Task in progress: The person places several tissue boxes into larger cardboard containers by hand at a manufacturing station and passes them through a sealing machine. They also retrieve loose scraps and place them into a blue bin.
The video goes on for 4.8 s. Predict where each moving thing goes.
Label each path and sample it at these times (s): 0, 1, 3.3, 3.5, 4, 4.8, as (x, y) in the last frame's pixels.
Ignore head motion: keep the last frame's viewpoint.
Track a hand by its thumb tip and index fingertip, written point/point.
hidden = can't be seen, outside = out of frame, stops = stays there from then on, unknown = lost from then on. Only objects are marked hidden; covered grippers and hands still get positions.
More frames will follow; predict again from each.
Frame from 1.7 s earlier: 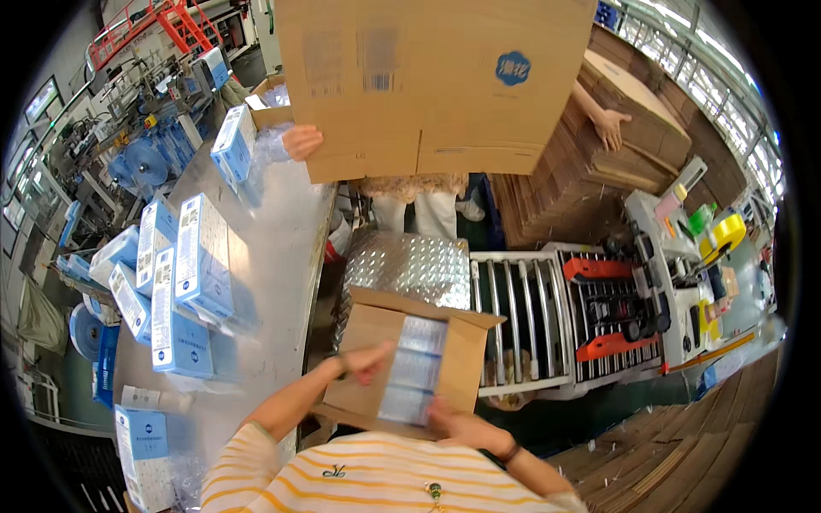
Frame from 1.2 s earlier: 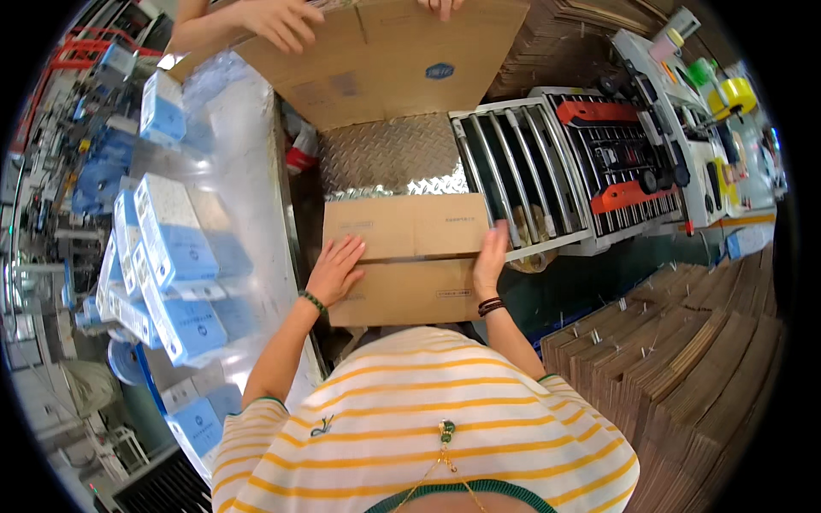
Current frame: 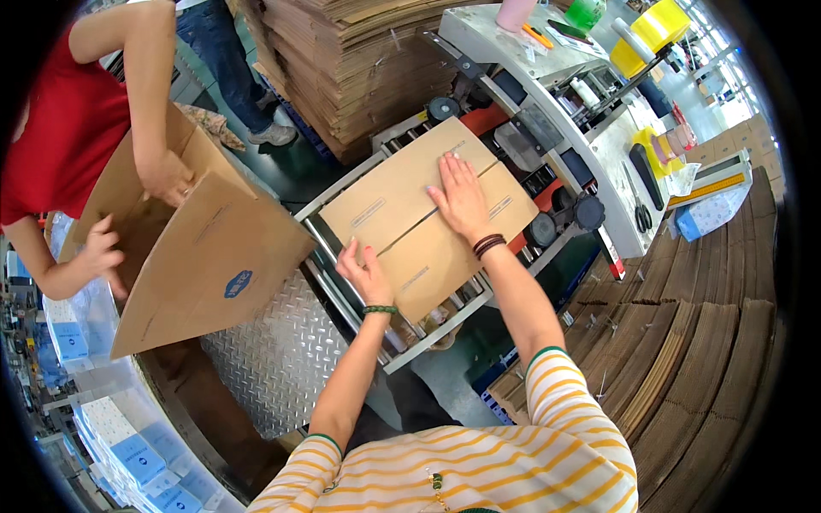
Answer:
brown cardboard carton: (427, 218) (599, 488) hidden hidden hidden hidden
brown cardboard carton: hidden hidden (213, 454) (278, 454) (267, 451) (277, 384)

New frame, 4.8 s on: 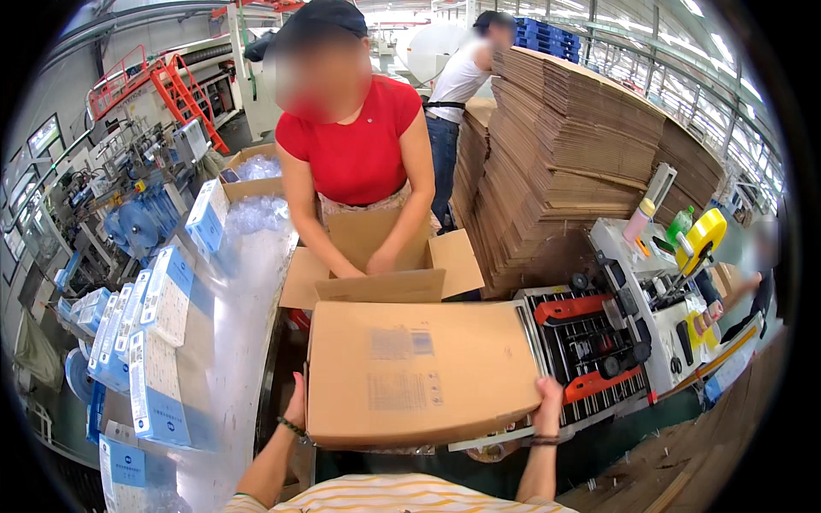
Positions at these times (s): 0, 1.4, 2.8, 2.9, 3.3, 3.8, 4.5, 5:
brown cardboard carton: (421, 372) (347, 409) stops
blue and white tissue pack: hidden (186, 388) (486, 352) (417, 351) (380, 422) (334, 413) stops
blue and white tissue pack: hidden (147, 348) (329, 425) (333, 437) stops
blue and white tissue pack: hidden (141, 357) (141, 357) (141, 357) (141, 357) (141, 357) (279, 471) (280, 361)
blue and white tissue pack: hidden hidden (114, 331) (114, 331) (114, 331) (129, 332) (186, 408) (160, 359)
left hand: (294, 372)/(316, 366) (161, 323)/(148, 313) (333, 440)/(341, 407) (348, 452)/(355, 431) (269, 355)/(267, 328) (138, 332)/(122, 331) (193, 399)/(180, 382) (169, 355)/(140, 319)
right hand: (530, 385)/(528, 390) (259, 383)/(246, 366) (518, 375)/(517, 358) (445, 396)/(461, 370) (403, 431)/(390, 420) (363, 398)/(360, 389) (216, 453)/(181, 438) (298, 360)/(282, 333)

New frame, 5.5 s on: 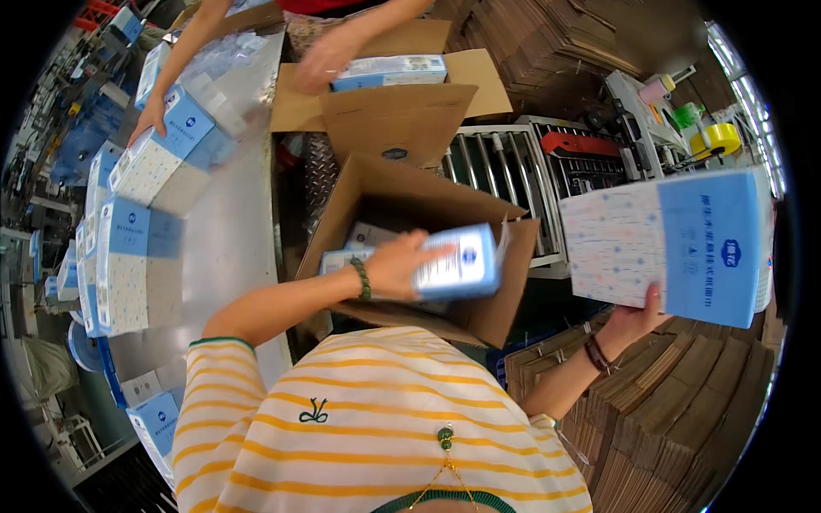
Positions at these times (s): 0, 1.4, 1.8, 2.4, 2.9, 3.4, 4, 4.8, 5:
blue and white tissue pack: (661, 246) (354, 251) (351, 249) (351, 249) (351, 249) (351, 249) hidden hidden hidden
blue and white tissue pack: (413, 267) (376, 295) stops
blue and white tissue pack: hidden (141, 257) (141, 257) (141, 257) (169, 237) (205, 212) (641, 156) (377, 217) (378, 219)
blue and white tissue pack: hidden (95, 317) (95, 317) (95, 317) (128, 274) (177, 315) (373, 226) (380, 256) (380, 256)
small clear plastic pieces: hidden hidden (206, 447) (387, 224) hidden hidden (412, 260) hidden hidden
left hand: (418, 292)/(453, 253) (185, 386)/(183, 397) (199, 435)/(205, 437) (147, 227)/(140, 221) (194, 293)/(179, 282) (192, 320)/(153, 309) (357, 255)/(370, 200) (356, 224)/(335, 226) (275, 214)/(277, 245)
right hand: (653, 284)/(669, 265) (352, 238)/(346, 231) (374, 218)/(369, 214) (394, 203)/(392, 207) (212, 261)/(192, 230) (213, 203)/(218, 149) (620, 210)/(665, 201) (425, 219)/(425, 200) (517, 220)/(528, 207)

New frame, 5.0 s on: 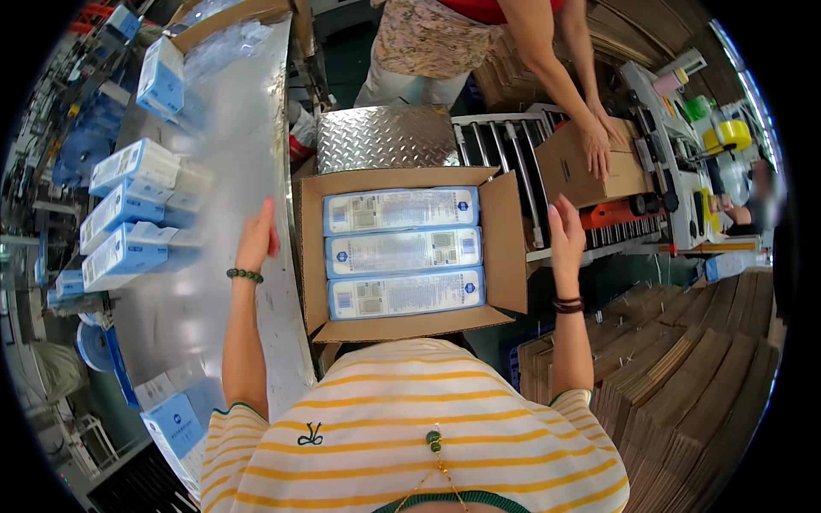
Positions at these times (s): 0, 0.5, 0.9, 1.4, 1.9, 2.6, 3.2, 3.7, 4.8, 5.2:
brown cardboard carton: (410, 254) (399, 253) (408, 243) (539, 170) (611, 154) (654, 178) (654, 178) hidden hidden hidden
brown cardboard carton: hidden hidden hidden hidden hidden hidden hidden hidden (489, 191) (424, 234)
left hand: (292, 205)/(294, 238) (392, 225)/(384, 190) (341, 247)/(336, 227) (472, 181)/(453, 166) (564, 150)/(553, 137) (445, 222)/(436, 218) (528, 216)/(525, 213) (578, 229)/(596, 136) (464, 250)/(419, 223) (472, 260)/(461, 260)
right hand: (543, 213)/(552, 200) (464, 239)/(489, 221) (483, 214)/(484, 216) (516, 159)/(530, 141) (596, 143)/(607, 134) unknown

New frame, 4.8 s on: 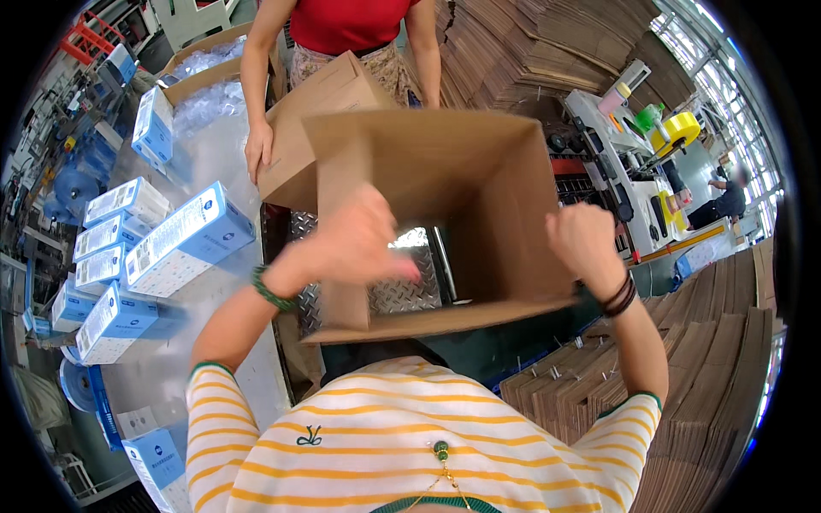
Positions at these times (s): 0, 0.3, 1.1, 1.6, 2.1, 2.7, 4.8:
brown cardboard carton: (436, 224) (387, 271) (361, 247) (396, 219) (407, 251) (371, 279) (371, 279)
blue and white tissue pack: hidden hidden hidden hidden (129, 342) (109, 340) (383, 317)
blue and white tissue pack: hidden hidden hidden hidden (109, 310) (106, 302) (371, 289)
blue and white tissue pack: hidden hidden hidden hidden hidden (126, 262) (112, 351)
blue and white tissue pack: hidden hidden hidden hidden hidden (107, 233) (120, 306)
left hand: (410, 272)/(371, 253) (434, 295)/(425, 296) (297, 227)/(294, 197) (292, 248)/(286, 232) (349, 278)/(317, 261) (118, 286)/(110, 291) (128, 272)/(109, 275)
right hand: (556, 219)/(565, 230) (450, 350)/(461, 312) (467, 283)/(460, 295) (524, 255)/(508, 246) (436, 254)/(440, 228) (459, 164)/(458, 161) (380, 293)/(376, 287)

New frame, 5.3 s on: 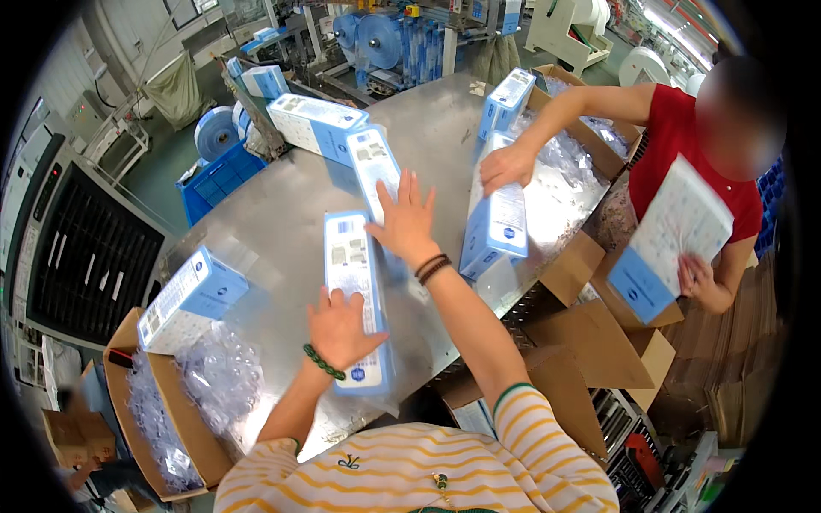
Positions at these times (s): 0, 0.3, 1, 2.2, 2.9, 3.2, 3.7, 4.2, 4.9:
blue and white tissue pack: (355, 301) (327, 306) (560, 430) (477, 433) stops
blue and white tissue pack: (381, 186) (424, 260) (685, 492) (512, 401) stops
blue and white tissue pack: hidden hidden hidden hidden (281, 171) (281, 171) (281, 171) (281, 171) (377, 249)
blue and white tissue pack: hidden hidden hidden hidden hidden (228, 180) (228, 180) (228, 180) (317, 163)
small clear plastic pieces: hidden hidden hidden hidden (197, 354) (489, 373) hidden hidden hidden
left hand: (377, 333)/(356, 292) (334, 299)/(305, 256) (535, 446)/(591, 419) (539, 379)/(533, 368) (202, 351)/(204, 354) (461, 369)/(472, 356) (381, 253)/(369, 236) (267, 300)/(252, 304) (358, 234)/(360, 231)
right hand: (376, 225)/(383, 191) (434, 285)/(435, 229) unknown

